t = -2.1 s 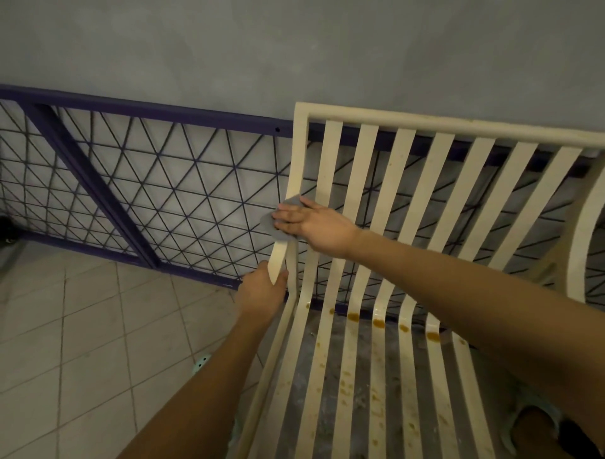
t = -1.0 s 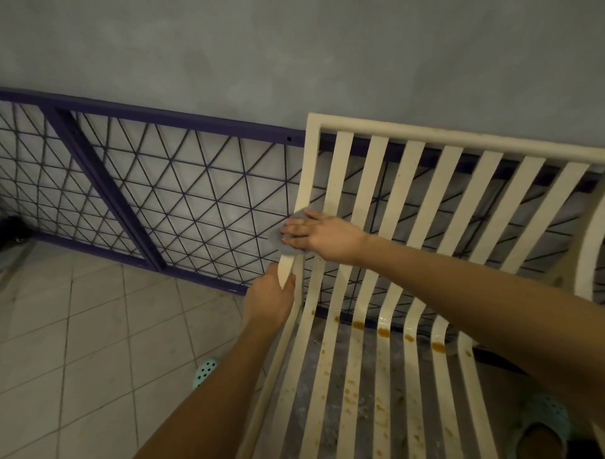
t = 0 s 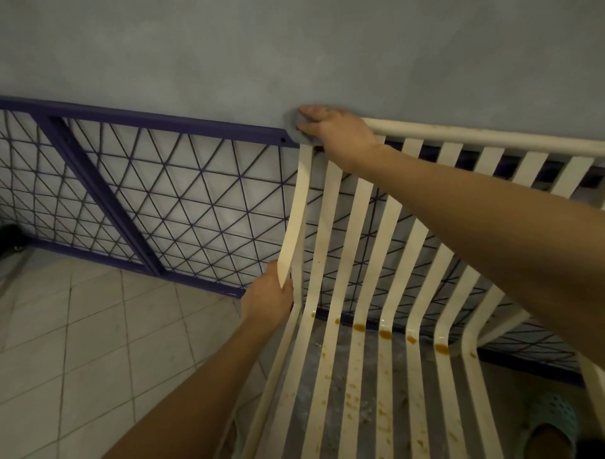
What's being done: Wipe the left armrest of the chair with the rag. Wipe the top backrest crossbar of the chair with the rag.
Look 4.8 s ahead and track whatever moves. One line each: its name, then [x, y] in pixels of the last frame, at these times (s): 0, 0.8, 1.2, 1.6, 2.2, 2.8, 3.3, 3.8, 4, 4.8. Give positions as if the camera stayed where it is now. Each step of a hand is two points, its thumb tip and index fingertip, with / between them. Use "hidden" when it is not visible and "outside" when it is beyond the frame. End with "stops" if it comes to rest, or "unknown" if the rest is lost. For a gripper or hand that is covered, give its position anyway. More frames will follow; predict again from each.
gray rag: [302, 128] [317, 118] [314, 130] [338, 132] [355, 130] [362, 138] [368, 131] [375, 132] [380, 137] [385, 137]
left hand: [289, 273]/[279, 263] [316, 131]/[315, 117] [316, 141]/[308, 115] [342, 145]/[328, 133] [333, 156]/[330, 125] [332, 159]/[330, 125] [333, 160]/[330, 124] [335, 162]/[330, 124] [336, 162]/[331, 123] [388, 158]/[372, 127]
right hand: [327, 135]/[302, 119] [314, 113]/[321, 112] [330, 129]/[324, 107] [343, 136]/[342, 132] [357, 133]/[366, 123] [365, 128]/[371, 124] [372, 127]/[380, 126] [379, 134]/[387, 126] [383, 122]/[389, 127] [392, 136]/[389, 125]

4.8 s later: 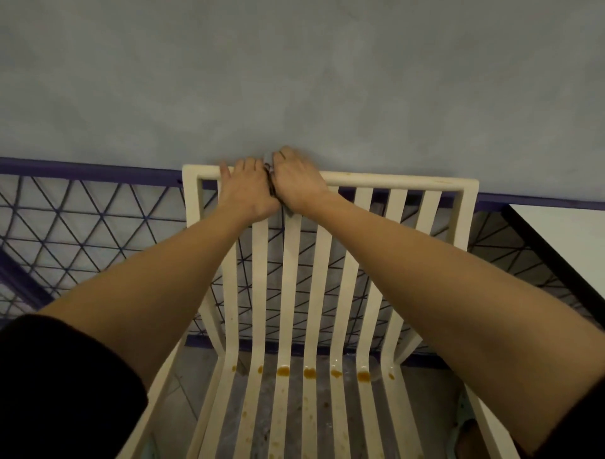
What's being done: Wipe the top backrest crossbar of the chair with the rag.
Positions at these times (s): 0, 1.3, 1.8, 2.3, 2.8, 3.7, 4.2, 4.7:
gray rag: [271, 176] [285, 161] [288, 171] [289, 171] [298, 173] [324, 171] [312, 171] [312, 173]
right hand: [276, 175]/[275, 165] [286, 156]/[294, 168] [287, 169]/[295, 170] [288, 164]/[298, 168] [300, 164]/[308, 163] [328, 168]/[331, 167] [313, 170]/[319, 171] [319, 172]/[321, 169]

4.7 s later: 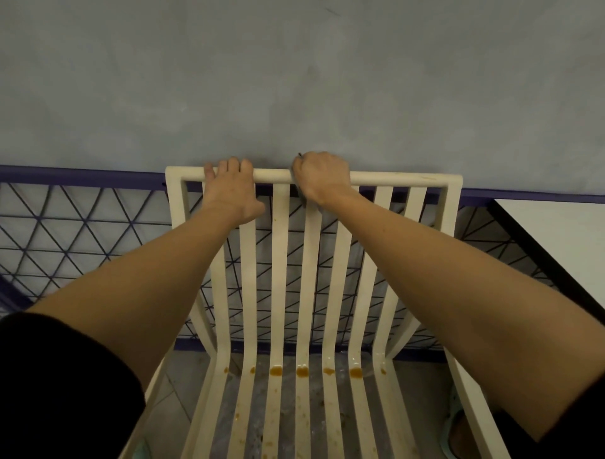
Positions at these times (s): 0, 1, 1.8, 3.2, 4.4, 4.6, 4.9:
gray rag: [299, 172] [270, 163] [296, 174] [311, 169] [317, 173] [314, 173] [332, 175]
left hand: [256, 201]/[246, 169] [255, 202]/[247, 173] [299, 191]/[287, 166] [295, 195]/[290, 168] stops
right hand: [306, 172]/[307, 169] [272, 164]/[278, 169] [294, 158]/[303, 174] [313, 165]/[318, 168] [317, 157]/[325, 175] [315, 163]/[324, 173] [339, 185]/[339, 167]

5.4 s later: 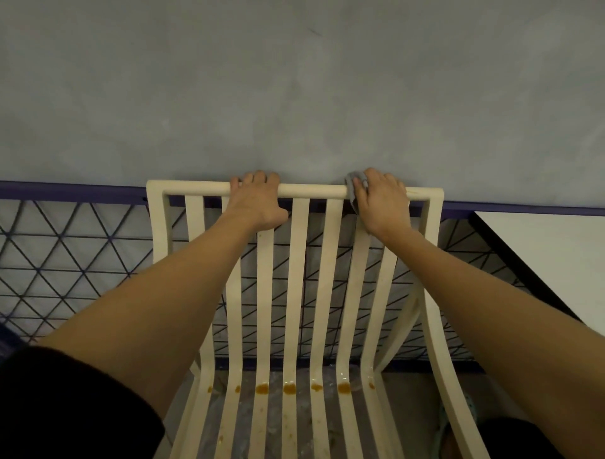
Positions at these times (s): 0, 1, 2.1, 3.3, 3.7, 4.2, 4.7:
gray rag: [354, 189] [332, 189] [359, 191] [384, 189] [368, 184] [327, 185] [358, 188]
left hand: [280, 209]/[275, 179] [332, 182]/[320, 187] [335, 202]/[322, 182] [333, 205]/[321, 179] [334, 208]/[323, 181] [328, 210]/[320, 185] [327, 213]/[321, 181]
right hand: [357, 179]/[362, 184] [338, 193]/[337, 185] [366, 192]/[370, 191] [386, 177]/[390, 191] [371, 176]/[376, 184] [332, 176]/[338, 183] [361, 177]/[367, 184]

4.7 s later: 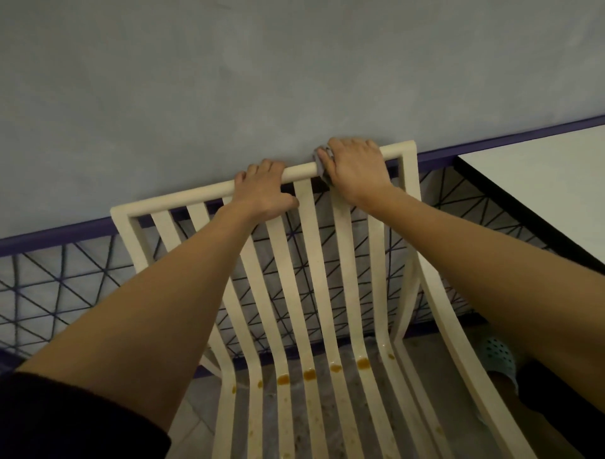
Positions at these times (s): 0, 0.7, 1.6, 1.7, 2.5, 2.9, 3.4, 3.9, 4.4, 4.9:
gray rag: [323, 163] [359, 164] [332, 164] [344, 161] [346, 161] [362, 151] [355, 156] [377, 165] [375, 148] [376, 152]
right hand: [321, 150]/[333, 155] [365, 155]/[364, 153] [334, 157]/[342, 159] [349, 153]/[356, 155] [352, 155]/[357, 156] [359, 139]/[370, 155] [359, 147]/[362, 147] [355, 143]/[368, 153] [371, 135]/[379, 150] [367, 138]/[380, 154]

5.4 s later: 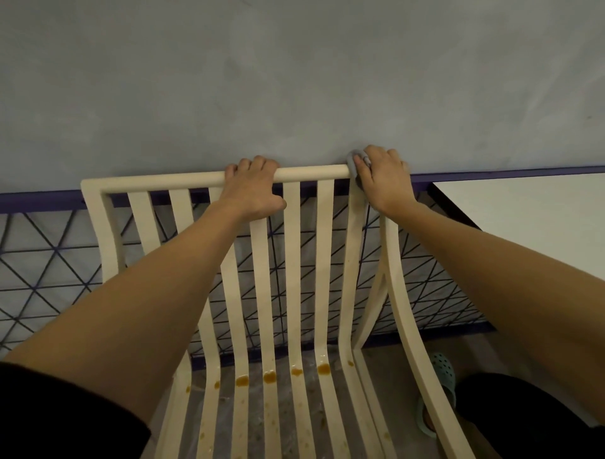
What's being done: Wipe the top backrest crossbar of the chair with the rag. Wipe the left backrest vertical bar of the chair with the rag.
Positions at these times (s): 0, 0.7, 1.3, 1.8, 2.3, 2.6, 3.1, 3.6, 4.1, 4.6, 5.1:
gray rag: [357, 165] [367, 179] [380, 163] [353, 317] outside outside outside outside outside outside outside
left hand: [281, 197]/[278, 164] [280, 198]/[278, 164] [277, 208]/[274, 160] [278, 388]/[280, 374] outside outside outside outside outside outside outside
right hand: [360, 156]/[363, 166] [354, 155]/[360, 169] [388, 157]/[380, 167] [366, 317]/[351, 300] outside outside outside outside outside outside outside

